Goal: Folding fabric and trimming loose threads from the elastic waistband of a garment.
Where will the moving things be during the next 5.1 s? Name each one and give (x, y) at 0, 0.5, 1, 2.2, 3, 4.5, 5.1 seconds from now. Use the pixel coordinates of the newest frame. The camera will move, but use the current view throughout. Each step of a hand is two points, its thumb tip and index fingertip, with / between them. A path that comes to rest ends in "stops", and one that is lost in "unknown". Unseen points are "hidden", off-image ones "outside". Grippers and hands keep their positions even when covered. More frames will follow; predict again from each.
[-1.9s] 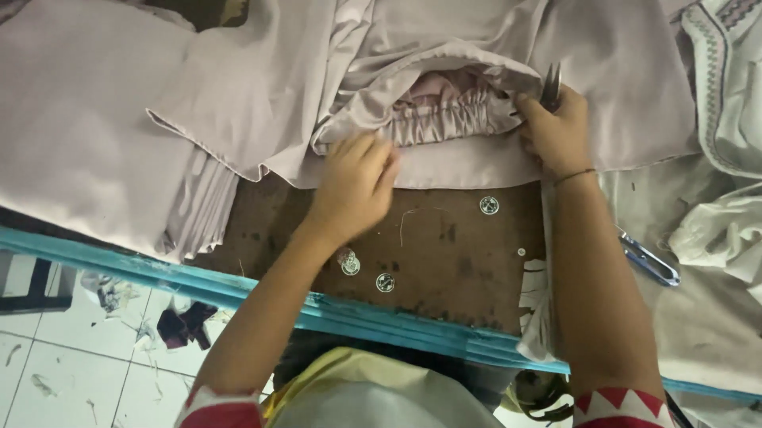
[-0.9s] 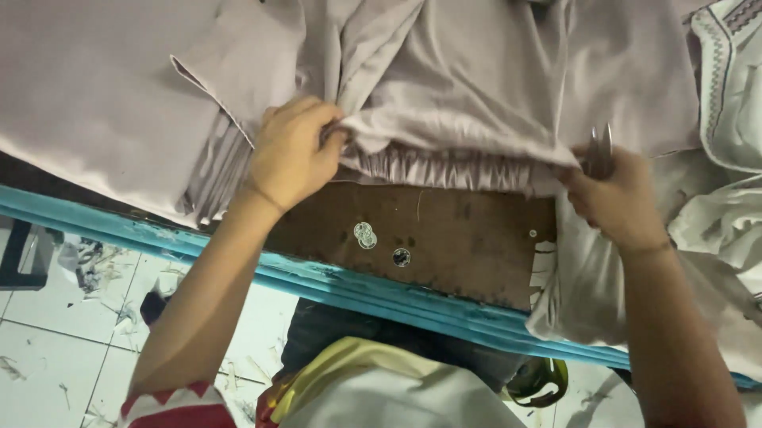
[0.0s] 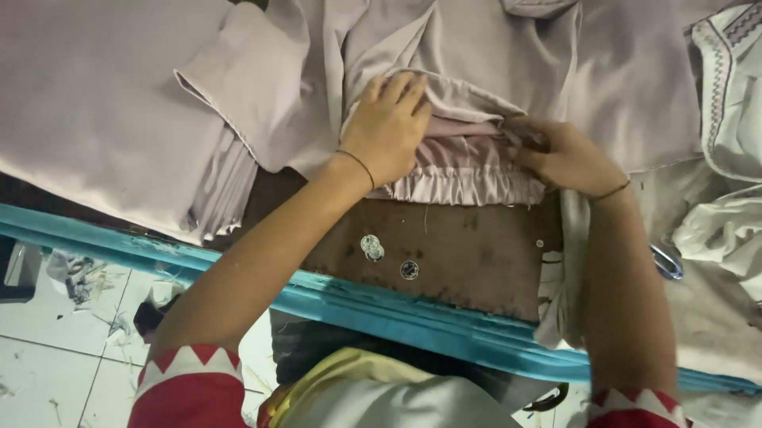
mauve satin garment with elastic waistband: (458, 89) (473, 94) (474, 100) (476, 99) (485, 94) stops
red-handled thread snips: (529, 139) (588, 142) (584, 148) (594, 156) (603, 157) (567, 166) (569, 165)
left hand: (412, 139)/(428, 108) (519, 171)/(518, 173) (524, 201)/(532, 144) (542, 169)/(542, 169) (546, 145)/(541, 150) stops
right hand: (511, 153)/(499, 131) (562, 156)/(551, 144) (561, 173)/(571, 176) (568, 183)/(575, 183) (574, 178)/(570, 171) (563, 176)/(561, 178) (569, 174)/(566, 182)

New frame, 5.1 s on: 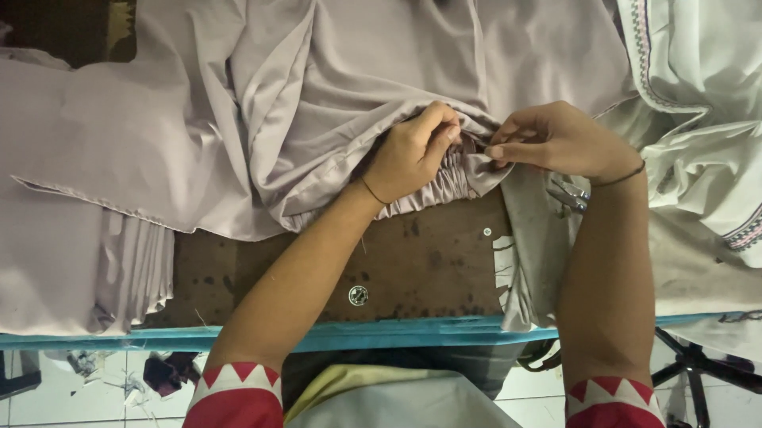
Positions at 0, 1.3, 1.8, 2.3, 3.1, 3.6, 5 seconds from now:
mauve satin garment with elastic waistband: (381, 95) (384, 98) (381, 107) (386, 95) (394, 113) (391, 123) (375, 91)
red-handled thread snips: (491, 143) (504, 130) (487, 104) (472, 104) (441, 140) (440, 142) (522, 86)
left hand: (454, 130)/(453, 135) (431, 148)/(391, 184) (407, 182)/(397, 170) (421, 136)/(421, 131) (372, 87)/(381, 74) (375, 97)/(378, 77) (229, 334)/(226, 359)
right hand: (491, 154)/(493, 160) (493, 149)/(491, 140) (471, 114)/(472, 90) (465, 108)/(463, 94) (427, 148)/(426, 123) (426, 150)/(435, 129) (496, 77)/(504, 75)

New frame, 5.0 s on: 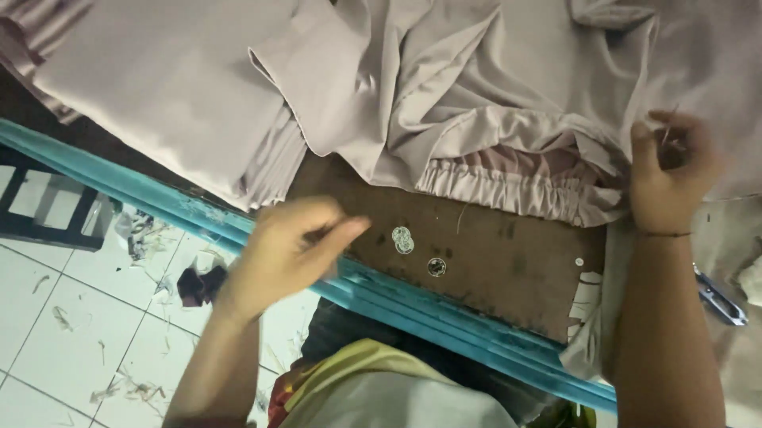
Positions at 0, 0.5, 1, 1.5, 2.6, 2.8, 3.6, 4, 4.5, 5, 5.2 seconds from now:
mauve satin garment with elastic waistband: (518, 101) (521, 86) (514, 98) (519, 104) (509, 110) (511, 112) (516, 103) (519, 96) stops
red-handled thread snips: (668, 140) (595, 186) (588, 168) (595, 172) (588, 171) (587, 170) (597, 163) (558, 168) (492, 132) (509, 149) (524, 133)
left hand: (357, 233)/(340, 255) (422, 150)/(412, 145) (394, 110)/(405, 117) (425, 119)/(423, 122) (463, 133)/(467, 130) (456, 120)/(462, 118) (461, 143)/(460, 140) (467, 125)/(470, 124) (466, 103)/(469, 103) (464, 129)/(473, 105) (461, 123)/(477, 102)
right hand: (644, 124)/(653, 125) (564, 191)/(555, 189) (562, 177)/(558, 142) (564, 179)/(559, 155) (565, 180)/(551, 165) (565, 179)/(553, 165) (578, 168)/(558, 158) (536, 154)/(523, 146) (467, 135)/(477, 115) (486, 133)/(486, 129) (495, 122)/(491, 127)

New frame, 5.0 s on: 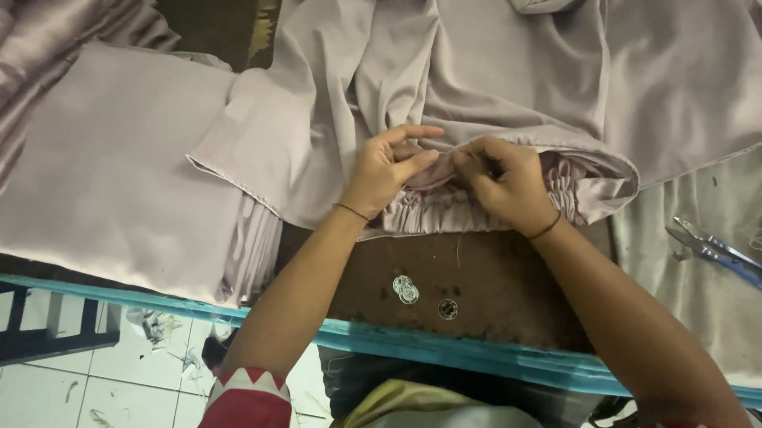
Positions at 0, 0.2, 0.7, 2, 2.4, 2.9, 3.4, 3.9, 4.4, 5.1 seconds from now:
red-handled thread snips: (488, 165) (498, 146) (503, 154) (474, 167) (477, 165) (481, 157) (483, 159) (481, 160) (482, 160) (463, 180)
left hand: (436, 157)/(438, 130) (431, 152)/(441, 129) (460, 171)/(465, 158) (457, 144)/(455, 146) (454, 143)/(454, 145) (315, 316)/(302, 347) (437, 205)/(428, 187) (406, 195)/(405, 190) (407, 180)/(410, 175) (423, 190)/(427, 188)
right hand: (459, 155)/(458, 151) (466, 143)/(463, 148) (468, 145)/(465, 148) (463, 180)/(463, 162) (465, 175)/(466, 164) (477, 170)/(477, 156) (473, 171)/(472, 156) (471, 174)/(468, 152) (466, 174)/(468, 148) (450, 180)/(449, 171)

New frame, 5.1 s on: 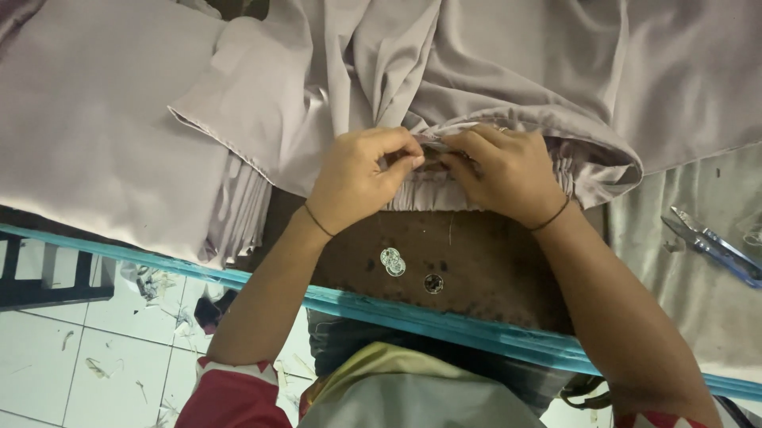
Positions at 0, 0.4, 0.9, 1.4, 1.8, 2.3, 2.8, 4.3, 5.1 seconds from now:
mauve satin garment with elastic waistband: (488, 83) (484, 89) (484, 94) (481, 87) (480, 89) (482, 91) (486, 91) (480, 90) (461, 77)
red-handled thread snips: (458, 155) (481, 140) (468, 148) (464, 154) (444, 157) (434, 161) (434, 164) (517, 110) (429, 190)
left hand: (415, 161)/(419, 159) (304, 261)/(265, 302) (398, 163)/(398, 157) (395, 156)/(399, 154) (390, 143)/(394, 146) (399, 148)/(399, 149) (404, 150)/(403, 150) (389, 167)/(387, 166) (364, 145)/(368, 147)
right hand: (445, 154)/(445, 144) (462, 142)/(467, 121) (456, 154)/(457, 130) (451, 164)/(450, 139) (431, 167)/(432, 144) (420, 167)/(420, 149) (420, 167)/(418, 153) (500, 111)/(512, 99) (403, 200)/(402, 169)

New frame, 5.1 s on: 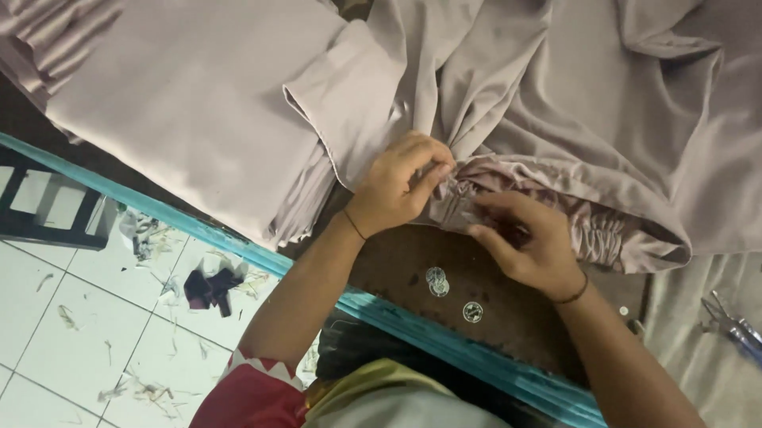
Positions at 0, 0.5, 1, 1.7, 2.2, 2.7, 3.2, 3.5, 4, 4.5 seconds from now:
mauve satin garment with elastic waistband: (560, 125) (563, 131) (560, 135) (567, 138) (568, 138) (568, 130) (577, 135) (577, 135) (579, 141) (575, 136)
red-handled thread snips: (498, 222) (474, 210) (474, 207) (473, 209) (474, 209) (469, 210) (548, 208) outside (691, 182) (610, 186)
left hand: (452, 166)/(453, 169) (462, 176)/(461, 181) (460, 180)/(462, 186) (465, 180)/(466, 190) (465, 183)/(466, 191) (463, 184)/(468, 185) (412, 163)/(416, 169) (316, 316)/(308, 326) (550, 220)/(534, 216) (537, 207)/(533, 206)
right hand: (469, 226)/(475, 196) (464, 216)/(472, 194) (465, 215)/(474, 198) (462, 214)/(469, 202) (461, 214)/(467, 201) (461, 220)/(467, 204) (531, 199)/(528, 186) outside/(755, 140) (711, 161)/(688, 160) (613, 172)/(606, 165)

